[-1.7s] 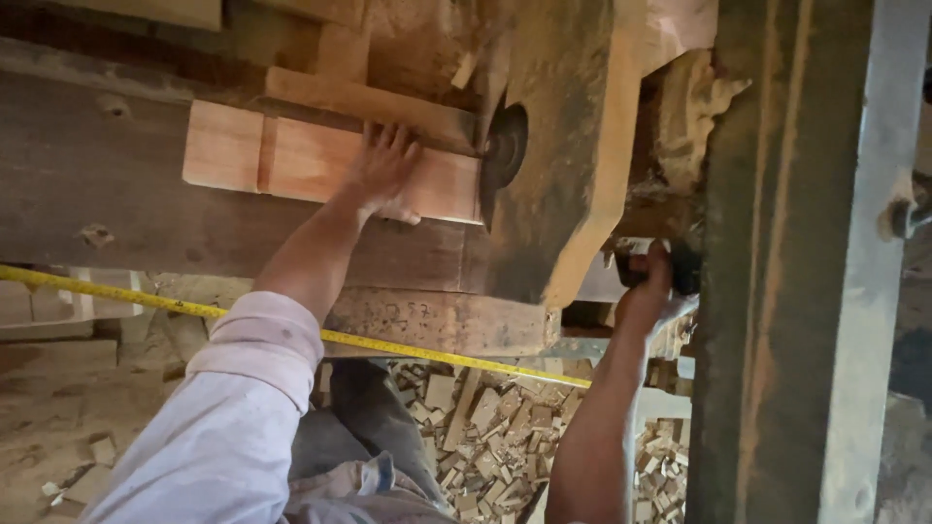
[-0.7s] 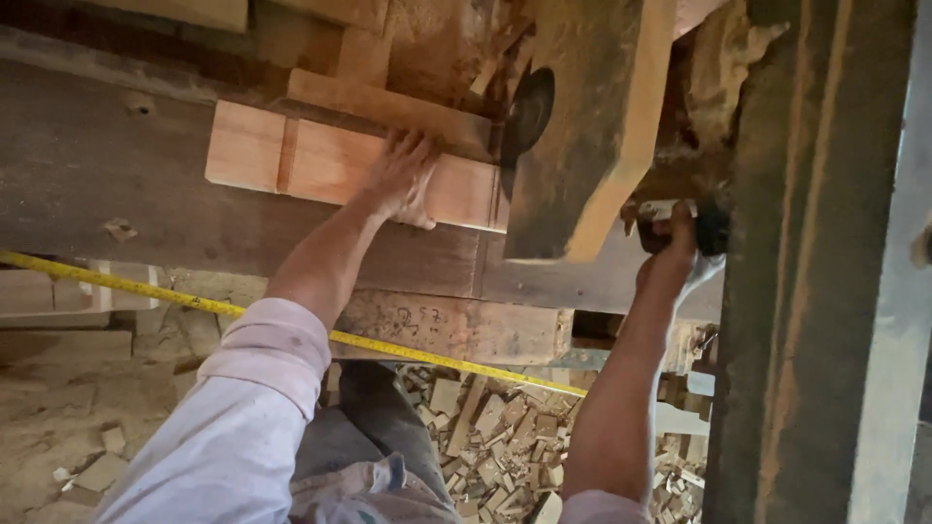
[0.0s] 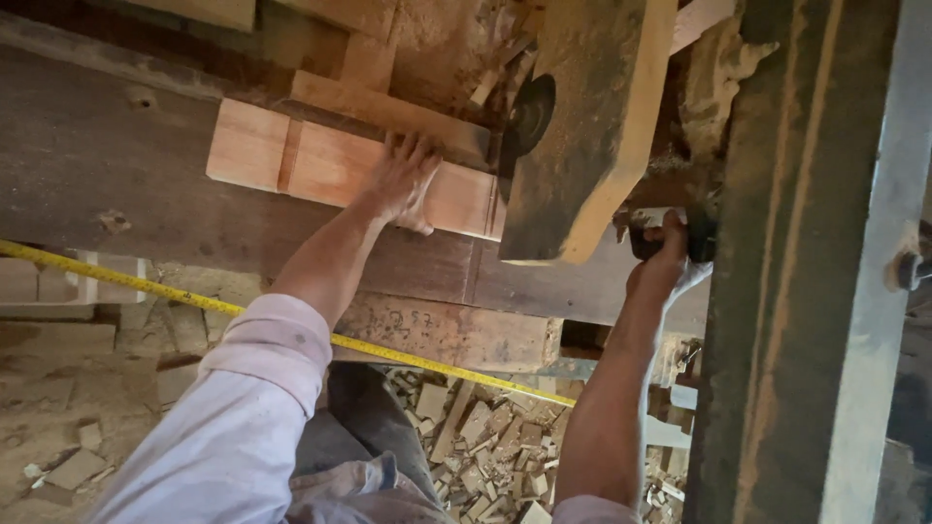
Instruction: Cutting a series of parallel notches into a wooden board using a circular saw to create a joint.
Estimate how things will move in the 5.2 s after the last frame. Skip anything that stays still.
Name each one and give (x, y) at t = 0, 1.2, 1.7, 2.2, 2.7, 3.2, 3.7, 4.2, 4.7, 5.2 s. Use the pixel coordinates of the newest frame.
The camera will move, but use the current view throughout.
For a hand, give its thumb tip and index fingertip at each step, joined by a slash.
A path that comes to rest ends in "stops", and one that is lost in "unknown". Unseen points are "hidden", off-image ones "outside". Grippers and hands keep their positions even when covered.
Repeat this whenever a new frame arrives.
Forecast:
reddish notched wooden board: (379, 175) hidden (464, 205) (387, 180) (382, 178) (379, 175) (374, 176) (381, 175) (374, 233) (370, 249)
sliding circular saw with wooden guard: (585, 109) hidden (641, 169) (592, 105) (585, 112) (578, 163) (575, 213) (583, 123) stops
left hand: (437, 183)/(446, 162) (442, 232)/(465, 214) (452, 257)/(492, 250) (423, 238)/(447, 163) (439, 200)/(444, 165) (435, 183)/(442, 166) (427, 233)/(436, 165) (428, 234)/(441, 166) (422, 288)/(432, 209) (443, 273)/(400, 238)
right hand: (676, 212)/(675, 227) (637, 292)/(636, 289) (692, 307)/(686, 304) (677, 209)/(681, 219) (670, 222)/(669, 236) (657, 277)/(651, 289) (653, 332)/(648, 349) (676, 226)/(668, 237) (673, 166)/(664, 171) (679, 151)/(665, 159)

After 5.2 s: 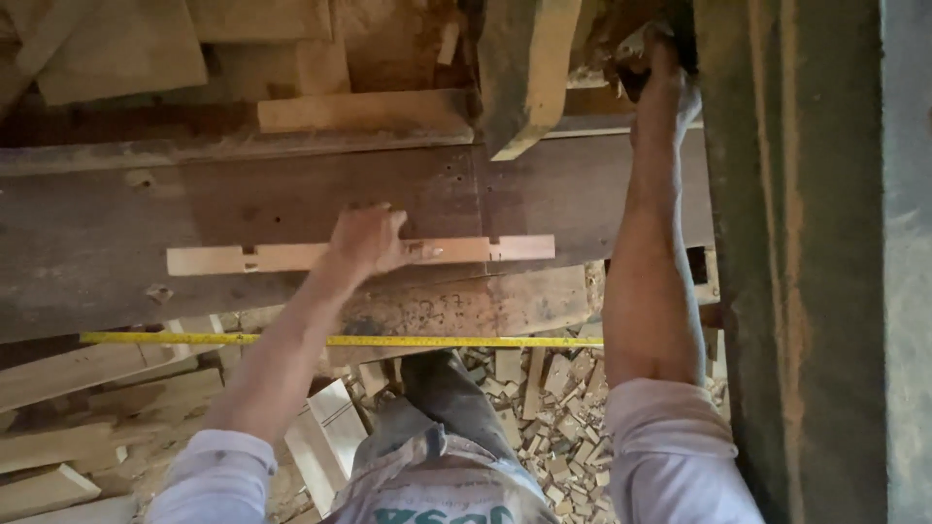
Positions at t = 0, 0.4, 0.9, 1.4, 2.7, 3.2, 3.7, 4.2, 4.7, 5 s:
reddish notched wooden board: (361, 255) (361, 248) (360, 192) (349, 181) (338, 182) (338, 181) (339, 181) (342, 178) (332, 182) (332, 182)
sliding circular saw with wooden guard: (527, 44) (531, 40) (522, 4) (524, 9) (523, 31) (542, 85) (555, 156) (531, 51) (513, 32) (512, 32)
left hand: (437, 257)/(391, 233) (435, 265)/(404, 226) (416, 233)/(395, 166) (399, 189)/(400, 145) (387, 176)/(390, 142) (387, 177)/(394, 143) (406, 221)/(395, 146) (392, 198)/(396, 142) (382, 171)/(385, 147) (380, 172)/(387, 145)
right hand: (650, 38)/(642, 53) (650, 39)/(651, 62) (660, 25)/(662, 54) (662, 75)/(662, 94) (654, 118)/(667, 127) (667, 179)/(667, 191) (680, 261)/(683, 280) (662, 130)/(679, 139) (650, 102)/(655, 117) (645, 107)/(654, 121)

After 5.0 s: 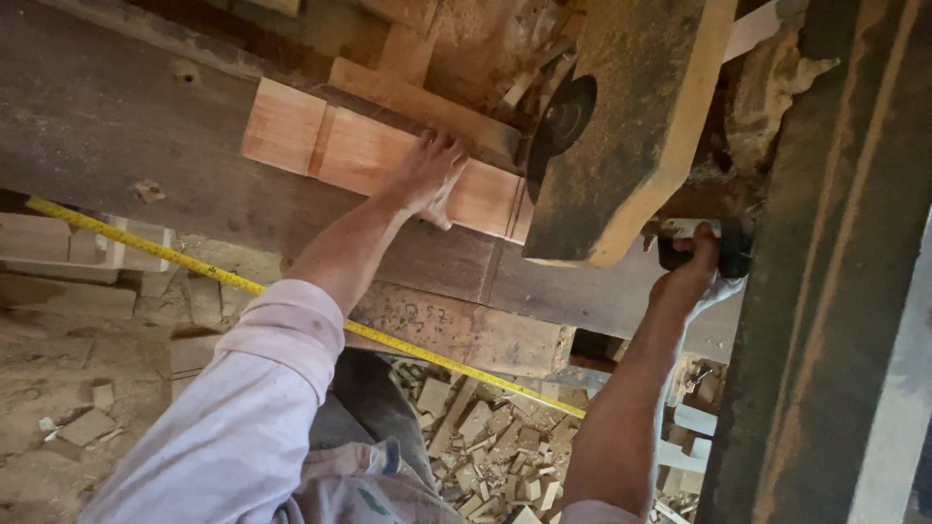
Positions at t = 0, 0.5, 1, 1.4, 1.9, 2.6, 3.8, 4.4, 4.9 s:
sliding circular saw with wooden guard: (625, 116) (618, 171) (606, 232) (617, 159) (626, 112) (621, 136) (628, 118) (621, 138) (608, 204)
left hand: (449, 176)/(470, 156) (444, 188)/(470, 162) (444, 228)/(466, 157) (443, 191)/(469, 157) (449, 181)/(474, 154) (458, 179)/(470, 161) (450, 181)/(476, 156) (451, 180)/(476, 160) (450, 231)/(467, 163)
right hand: (709, 223)/(708, 236) (707, 282)/(699, 297) (675, 357)/(673, 382) (702, 275)/(686, 288) (704, 226)/(707, 238) (700, 253)/(699, 266) (703, 228)/(709, 239) (698, 246)/(697, 262) (678, 328)/(673, 340)

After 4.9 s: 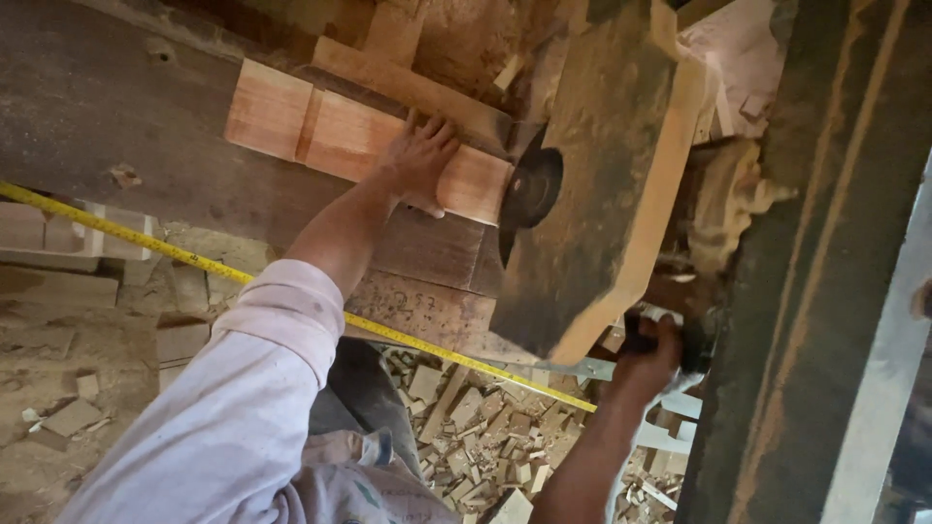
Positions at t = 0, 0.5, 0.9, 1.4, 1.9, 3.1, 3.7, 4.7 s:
reddish notched wooden board: (390, 150) (392, 153) (396, 156) (330, 265) (263, 400) (87, 523) (101, 491) outside
sliding circular saw with wooden guard: (597, 189) (596, 200) (624, 105) (626, 95) (611, 101) hidden hidden hidden
left hand: (438, 217)/(455, 148) (438, 215)/(460, 144) (438, 219)/(462, 145) (363, 253)/(375, 235) (253, 442)/(260, 396) outside outside/(29, 516) outside
right hand: (666, 315)/(661, 326) (674, 334)/(670, 346) (695, 224)/(680, 234) (667, 177)/(676, 180) (408, 334)/(387, 324) outside outside outside

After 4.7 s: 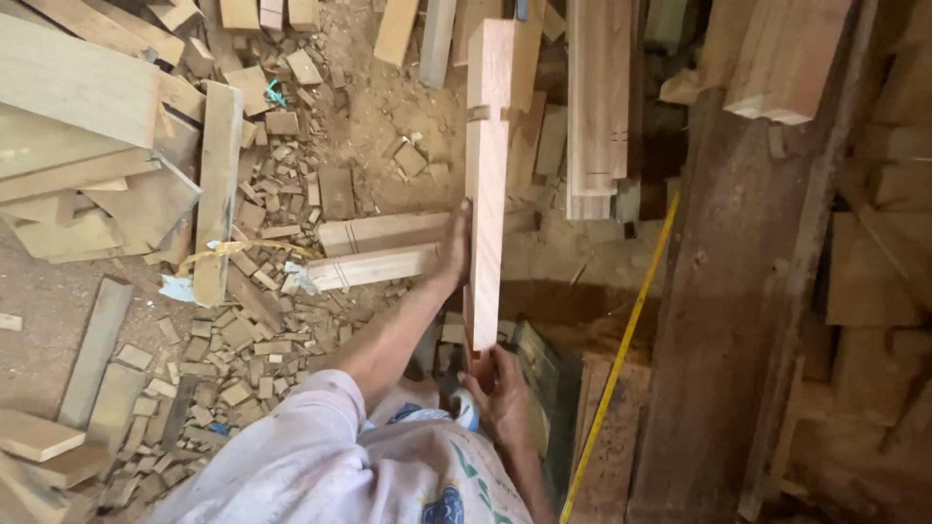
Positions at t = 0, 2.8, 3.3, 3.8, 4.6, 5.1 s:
reddish notched wooden board: (486, 196) hidden outside outside hidden hidden

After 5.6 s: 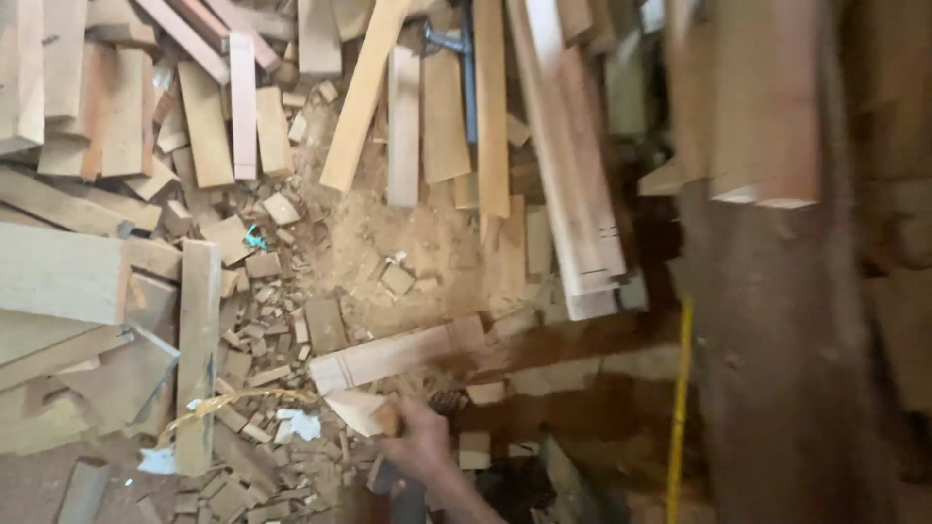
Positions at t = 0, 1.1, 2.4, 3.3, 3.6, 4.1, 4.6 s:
pale wooden board with thin saw cuts: (364, 413) (706, 445) (750, 406) (791, 415) (789, 415) (758, 400) (758, 392)
right hand: (372, 442)/(389, 417) outside outside outside outside outside outside

